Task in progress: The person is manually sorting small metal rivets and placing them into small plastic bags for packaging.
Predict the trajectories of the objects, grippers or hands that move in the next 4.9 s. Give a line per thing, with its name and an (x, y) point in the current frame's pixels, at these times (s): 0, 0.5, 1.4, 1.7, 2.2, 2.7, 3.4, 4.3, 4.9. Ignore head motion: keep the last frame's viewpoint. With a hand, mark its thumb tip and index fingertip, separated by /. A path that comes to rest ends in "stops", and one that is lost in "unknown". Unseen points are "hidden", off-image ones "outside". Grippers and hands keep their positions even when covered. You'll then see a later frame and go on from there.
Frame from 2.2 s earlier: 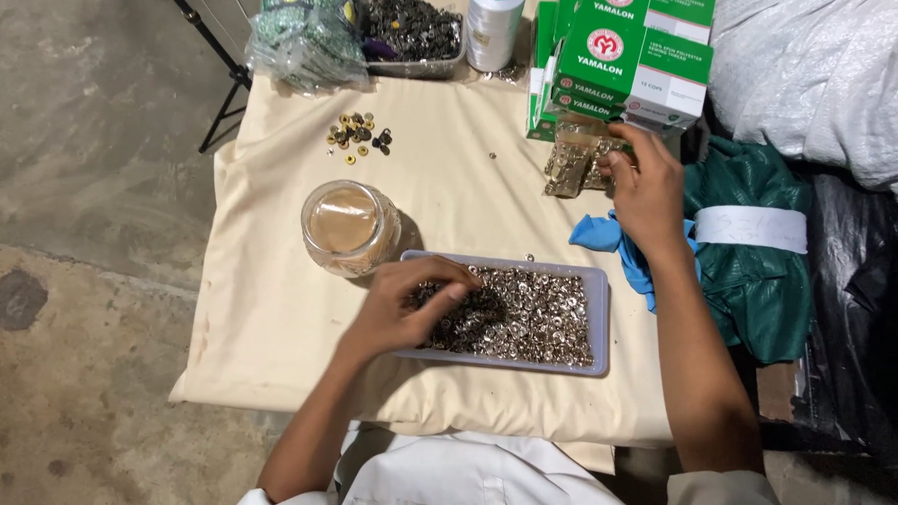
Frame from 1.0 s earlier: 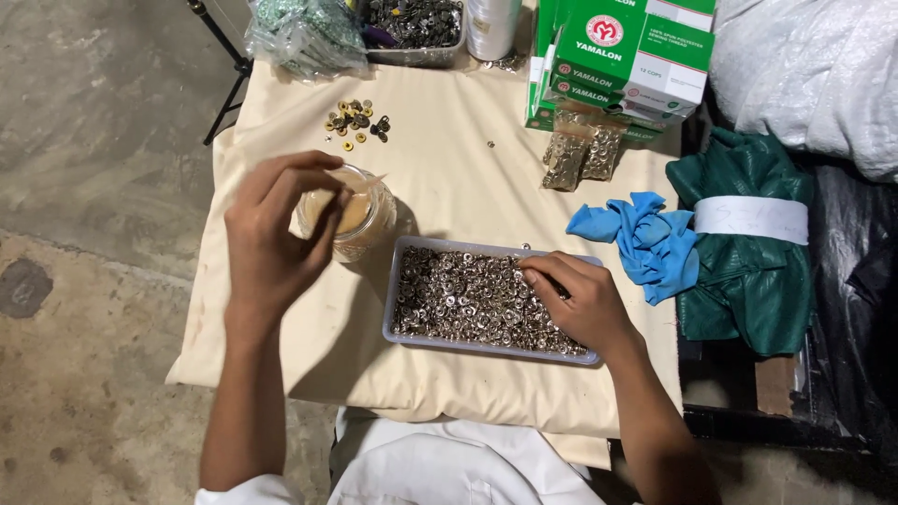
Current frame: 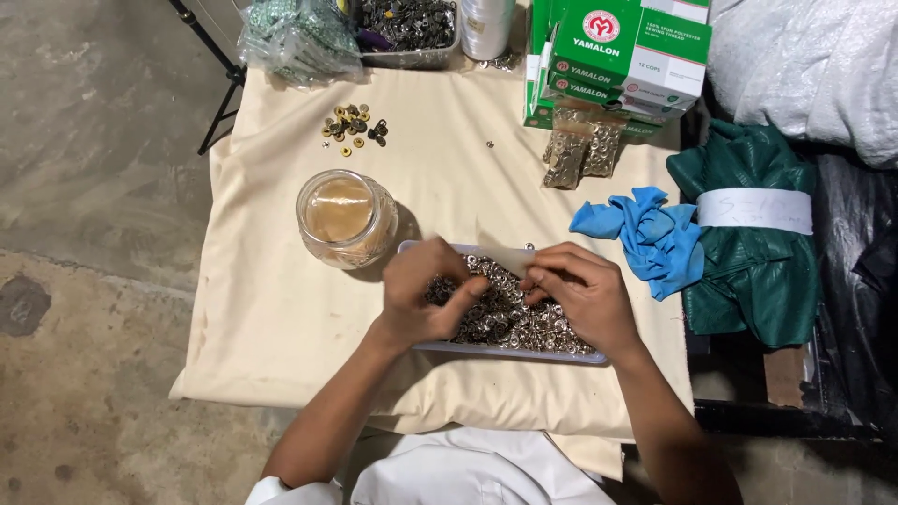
small clear plastic bag: (505, 254) (526, 268) (514, 271) (521, 278) (511, 278) (515, 306) (505, 308) (490, 276) (481, 280)
left hand: (490, 283)/(471, 285) (507, 292)/(509, 287) (509, 298)/(519, 276) (509, 301)/(509, 290) (506, 300)/(509, 297) (525, 343)/(531, 284) (521, 328)/(517, 281) (509, 298)/(504, 250) (502, 295)/(495, 268)
right hand: (536, 275)/(522, 264) (514, 295)/(509, 292) (524, 290)/(527, 292) (529, 297)/(526, 304) (518, 286)/(512, 282) (523, 305)/(536, 320) (508, 304)/(536, 318) (503, 315)/(501, 310) (535, 285)/(518, 261)

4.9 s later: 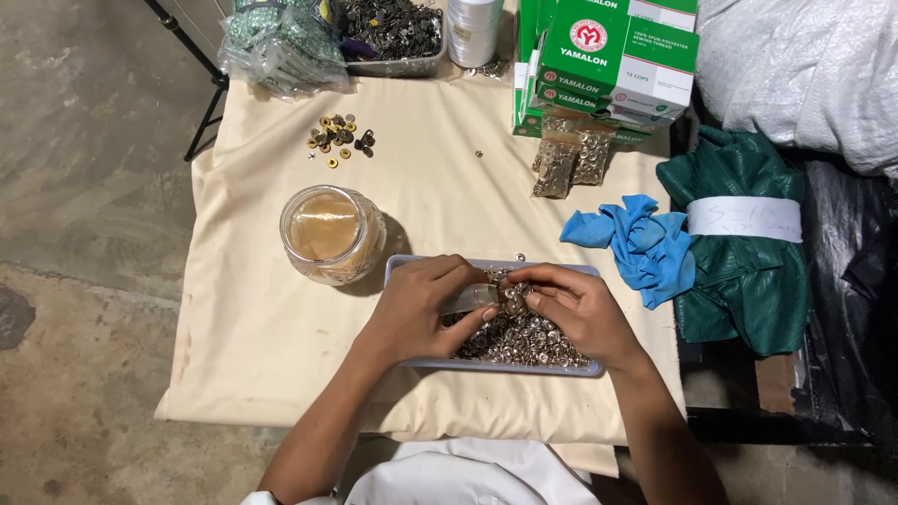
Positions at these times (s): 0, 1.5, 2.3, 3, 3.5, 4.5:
right hand: (528, 298)/(510, 275) (524, 308)/(511, 282) (518, 303)/(505, 282) (526, 287)/(516, 276) (508, 301)/(504, 298) (501, 337)/(488, 323)

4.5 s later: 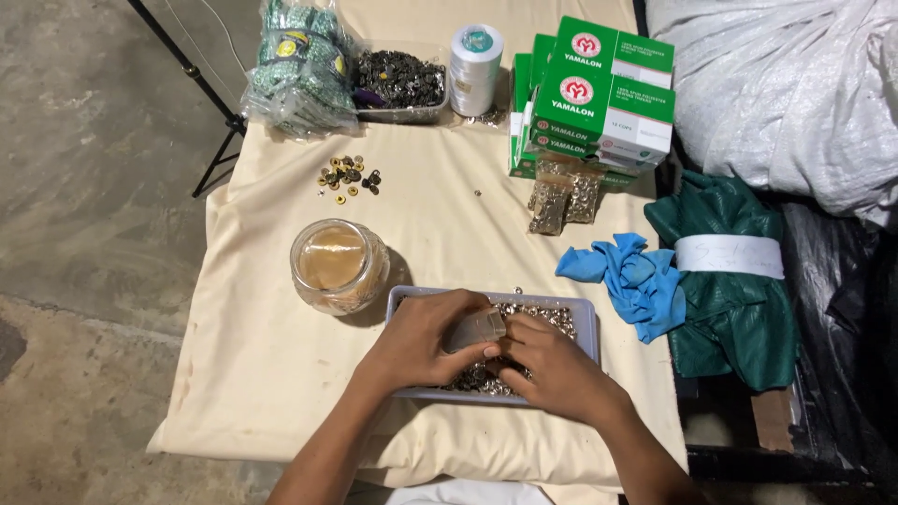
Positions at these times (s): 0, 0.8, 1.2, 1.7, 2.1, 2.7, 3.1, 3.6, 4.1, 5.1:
right hand: (500, 368)/(487, 354) (507, 347)/(503, 335) (517, 340)/(500, 330) (522, 326)/(505, 311) (497, 359)/(500, 347) (506, 348)/(496, 336) (510, 347)/(502, 335) (515, 342)/(499, 328) (523, 336)/(511, 324) (502, 360)/(487, 343)

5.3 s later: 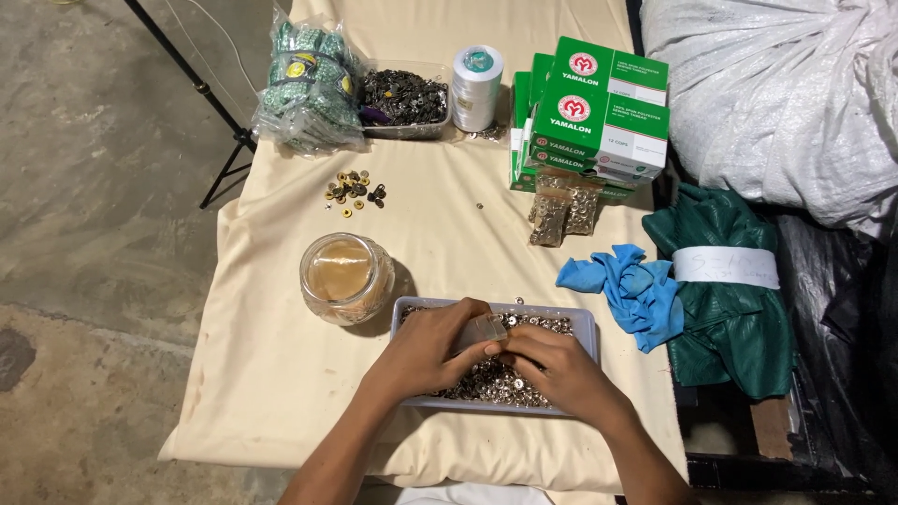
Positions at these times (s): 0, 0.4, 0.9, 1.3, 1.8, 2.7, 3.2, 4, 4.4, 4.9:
right hand: (510, 360)/(496, 348) (509, 352)/(503, 337) (520, 350)/(502, 334) (537, 324)/(517, 315) (533, 339)/(517, 314) (522, 348)/(508, 334) (526, 342)/(518, 331) (532, 339)/(524, 326) (523, 347)/(514, 334) (519, 364)/(508, 347)

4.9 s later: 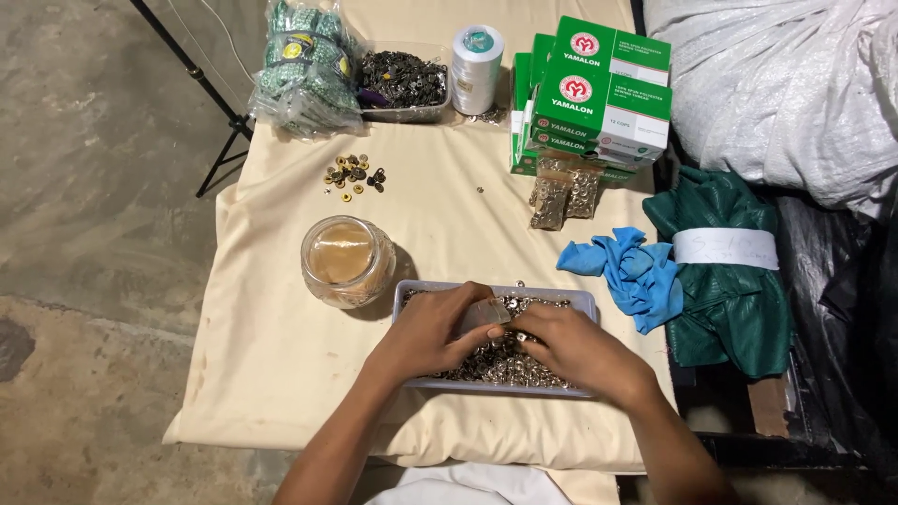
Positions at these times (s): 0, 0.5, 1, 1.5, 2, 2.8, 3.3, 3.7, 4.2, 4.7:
small clear plastic bag: (483, 316) (481, 311) (482, 311) (482, 312) (484, 321) (487, 322) (488, 324) (474, 300) stops
left hand: (498, 333)/(493, 299) (498, 327)/(492, 293) (497, 326)/(490, 294) (498, 329)/(490, 295) (498, 345)/(495, 304) (504, 343)/(495, 307) (504, 344)/(498, 303) (492, 313)/(482, 280) stops
right hand: (520, 345)/(509, 329) (538, 303)/(514, 287) (532, 321)/(512, 308) (525, 320)/(506, 315) (528, 318)/(516, 315) (741, 430)/(739, 452) unknown

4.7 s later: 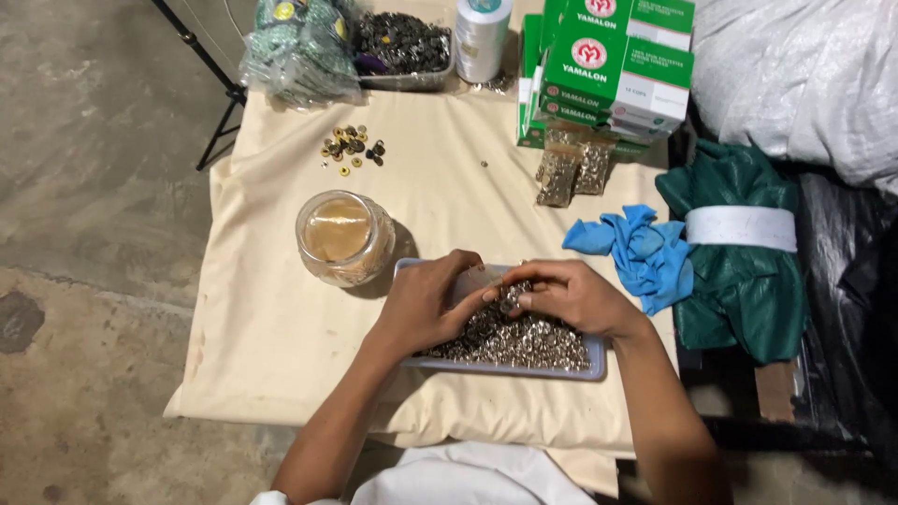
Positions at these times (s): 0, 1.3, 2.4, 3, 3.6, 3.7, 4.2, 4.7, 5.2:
small clear plastic bag: (474, 285) (486, 301) (474, 291) stops
left hand: (491, 296)/(481, 265) (497, 324)/(494, 286) (494, 305)/(483, 267) stops
right hand: (522, 300)/(500, 281) (526, 304)/(518, 289) (504, 322)/(491, 316) (515, 309)/(496, 284) (517, 300)/(501, 288) (515, 301)/(502, 289) (508, 304)/(499, 297) (523, 297)/(497, 276) (517, 303)/(498, 287)

